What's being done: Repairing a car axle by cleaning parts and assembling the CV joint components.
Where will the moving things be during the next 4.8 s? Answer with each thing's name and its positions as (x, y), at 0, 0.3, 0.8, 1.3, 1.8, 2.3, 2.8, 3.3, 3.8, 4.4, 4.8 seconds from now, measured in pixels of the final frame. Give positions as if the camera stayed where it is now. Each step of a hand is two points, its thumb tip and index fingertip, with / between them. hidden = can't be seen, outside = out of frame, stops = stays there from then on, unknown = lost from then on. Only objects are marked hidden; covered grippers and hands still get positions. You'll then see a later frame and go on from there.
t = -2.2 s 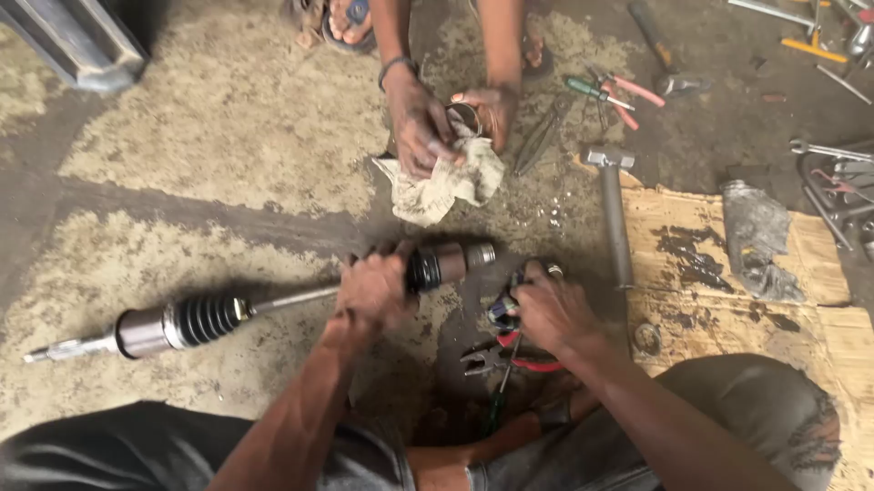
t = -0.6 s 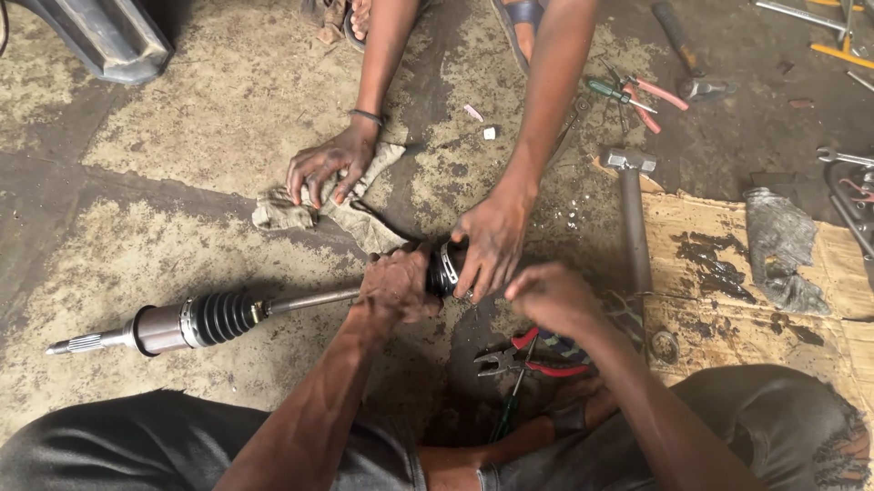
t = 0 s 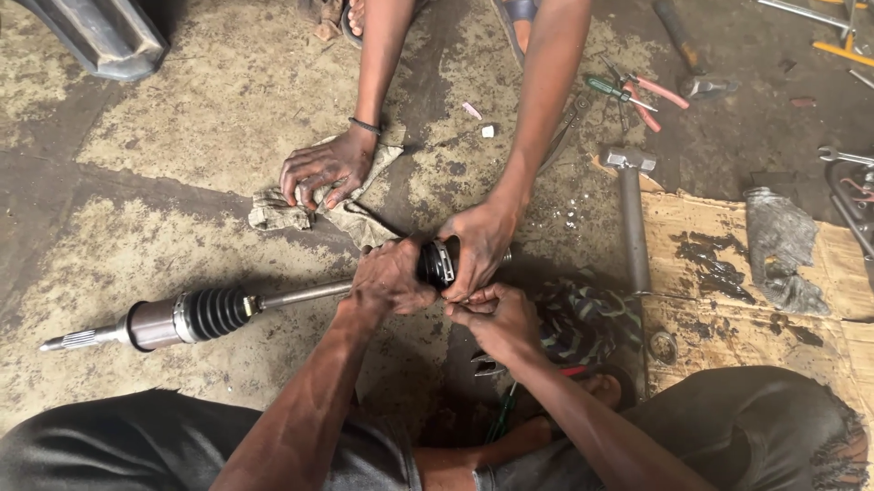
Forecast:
left hand: (420, 298)/(420, 261) (426, 300)/(433, 238) (427, 288)/(432, 232) (429, 279)/(434, 226) (428, 285)/(429, 233) (423, 288)/(433, 237) (430, 290)/(423, 254) (433, 285)/(433, 255) (439, 281)/(442, 245) (436, 257)/(438, 238) (436, 258)/(432, 236)
right hand: (448, 311)/(465, 309) (448, 319)/(462, 311) (452, 307)/(464, 300) (454, 298)/(464, 278) (455, 295)/(448, 265) (448, 294)/(445, 253) (459, 283)/(448, 246) (465, 284)/(449, 248) (456, 289)/(448, 252) (449, 279)/(444, 244) (450, 277)/(443, 247)

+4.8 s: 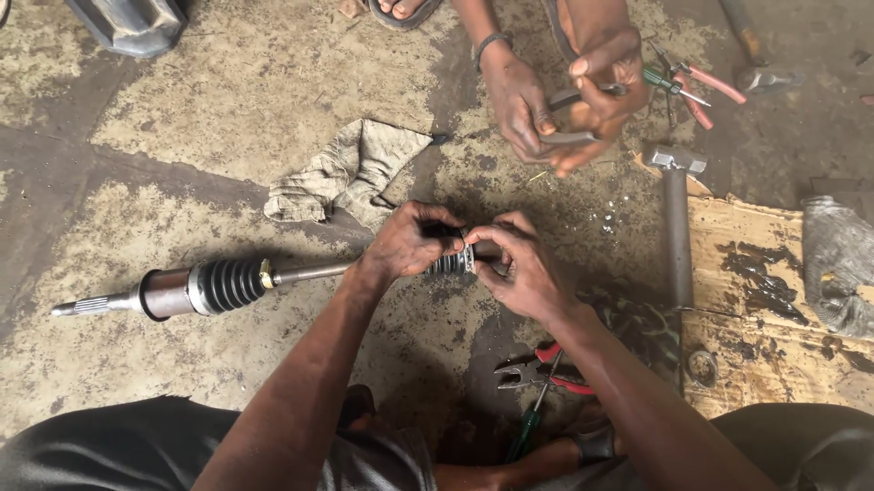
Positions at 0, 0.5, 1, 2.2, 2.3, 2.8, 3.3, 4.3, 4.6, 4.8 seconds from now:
left hand: (461, 251)/(458, 228) (465, 276)/(433, 265) (464, 280)/(464, 240) (460, 275)/(453, 255) (458, 270)/(456, 240) (456, 267)/(463, 230) (460, 270)/(456, 238) (459, 271)/(446, 248) (462, 274)/(455, 242) (463, 271)/(450, 248)
right hand: (476, 271)/(470, 240) (473, 268)/(466, 234) (465, 267)/(491, 269) (473, 255)/(473, 266) (473, 259)/(472, 265) (470, 265)/(487, 275) (469, 264)/(500, 265) (470, 263)/(498, 257) (470, 264)/(494, 266) (472, 261)/(492, 255)

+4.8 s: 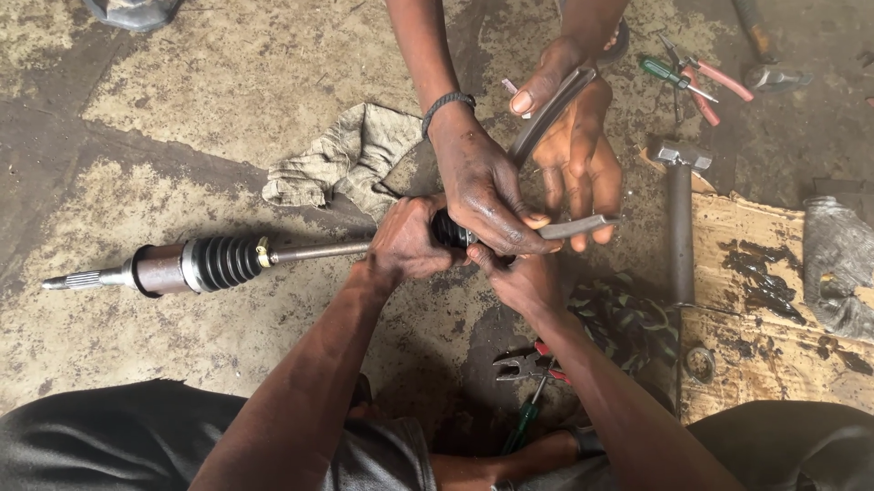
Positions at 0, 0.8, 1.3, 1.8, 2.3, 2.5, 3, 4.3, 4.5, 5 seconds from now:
CV axle shaft with black rubber boots: (302, 252) (303, 259) (299, 252) (293, 244) (289, 236) (289, 233) (286, 238) (289, 242) (288, 245) (285, 249)
dark camouflage-patterned cloth: (621, 322) (621, 322) (621, 322) (621, 322) (610, 307) (607, 294) (599, 299) stops
red-handled combination pliers: (535, 366) (535, 366) (535, 366) (535, 366) (529, 359) (515, 339) stops
metal boot clamp ring: (466, 235) (470, 235) (471, 225) (462, 222) (456, 216) (457, 214) (456, 217) (452, 233) stops
left hand: (460, 259)/(446, 236) (453, 261)/(462, 224) (465, 255)/(462, 207) (458, 239)/(454, 208) (454, 232)/(451, 197) (458, 234)/(451, 198) (454, 240)/(449, 198) (432, 252)/(444, 218) (451, 251)/(452, 216) (443, 252)/(442, 212)
right hand: (469, 250)/(489, 244) (474, 255)/(495, 270) (476, 252)/(488, 261) (485, 287)/(490, 274) (555, 368)/(518, 320) (555, 358)/(511, 317) (481, 262)/(484, 246) (461, 247)/(467, 226) (461, 251)/(467, 233) (460, 254)/(468, 235)

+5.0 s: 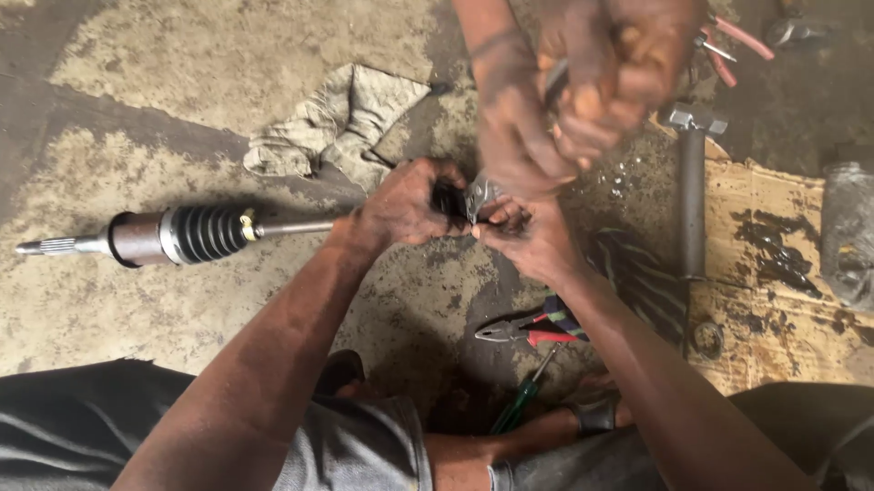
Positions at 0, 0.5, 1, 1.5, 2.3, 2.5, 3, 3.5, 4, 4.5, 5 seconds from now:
right hand: (477, 236)/(486, 215) (479, 234)/(496, 223) (479, 232)/(490, 218) (478, 230)/(493, 220) (480, 231)/(501, 224) (489, 220)/(503, 211) (479, 234)/(502, 215) (484, 208)/(474, 188) (478, 235)/(488, 212) (475, 236)/(495, 225) (502, 272)/(506, 246)

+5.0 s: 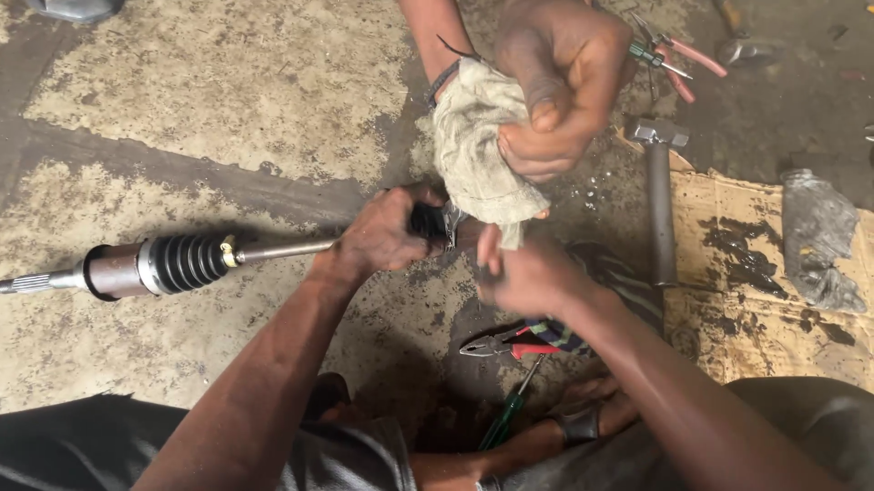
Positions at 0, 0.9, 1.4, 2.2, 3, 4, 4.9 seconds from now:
CV axle shaft with black rubber boots: (273, 251) (246, 249) stops
red-handled combination pliers: (509, 344) (536, 313) (578, 290) (522, 346) (508, 350) (500, 360) (522, 275)
long green-handled screwdriver: (516, 396) (512, 400) (426, 258) (437, 203) (439, 203) (455, 205) (434, 238)
left hand: (441, 250)/(439, 210) (458, 375)/(434, 357) (439, 281)/(441, 270) (460, 216)/(446, 202) (463, 217)/(443, 194) (475, 216)/(462, 185) (442, 245)/(450, 223)
right hand: (486, 286)/(490, 262) (539, 335)/(535, 319) (580, 263)/(558, 286) (504, 365)/(509, 354) (487, 374)/(499, 366) (486, 384)/(508, 386) (538, 331)/(547, 246)

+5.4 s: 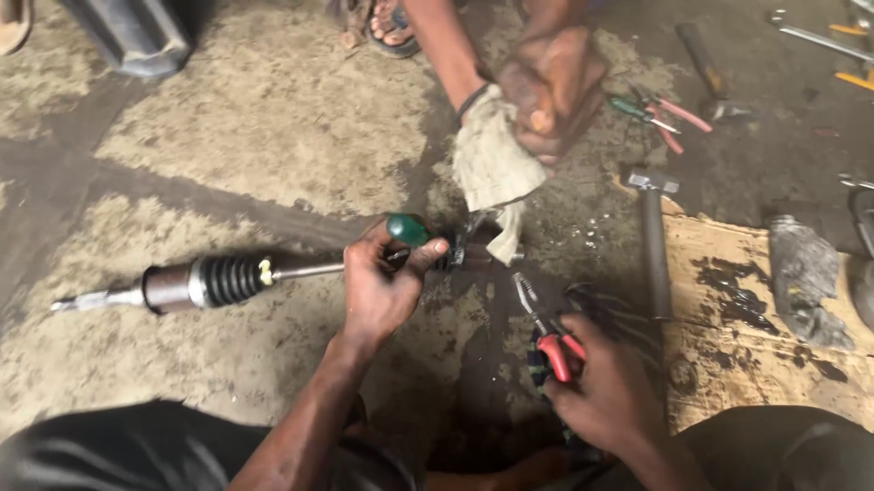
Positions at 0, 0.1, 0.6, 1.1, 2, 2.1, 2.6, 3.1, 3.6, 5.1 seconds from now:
CV axle shaft with black rubber boots: (300, 271) (300, 271) (300, 271) (300, 271) (300, 271) (300, 271) (301, 256) (343, 298) (339, 299) (411, 287)
dark camouflage-patterned cloth: (605, 321) (605, 321) (605, 321) (605, 321) (605, 321) (605, 321) (588, 332) (503, 294) (496, 309) (611, 368)
red-handled combination pliers: (549, 340) (545, 336) (538, 336) (536, 339) (556, 299) (550, 300) (514, 383) stops
long green-handled screwdriver: (414, 237) (421, 241) (438, 245) (454, 258) (450, 265) (458, 296) (447, 335) stops
left hand: (443, 245)/(430, 238) (447, 252)/(436, 246) (453, 256)/(442, 248) (465, 267)/(453, 256) (465, 281)/(451, 275) (462, 280)/(450, 275) (405, 255)/(384, 247) (441, 308)/(426, 294) (427, 314)/(423, 317) (307, 343)/(306, 330)
right hand: (546, 379)/(559, 321) (540, 378)/(552, 323) (532, 377)/(547, 325) (529, 377)/(546, 322) (525, 330)/(535, 314) (519, 319)/(529, 304) (516, 340)/(552, 311) (491, 324)/(482, 271) (503, 331)/(474, 266) (549, 281)/(523, 235)

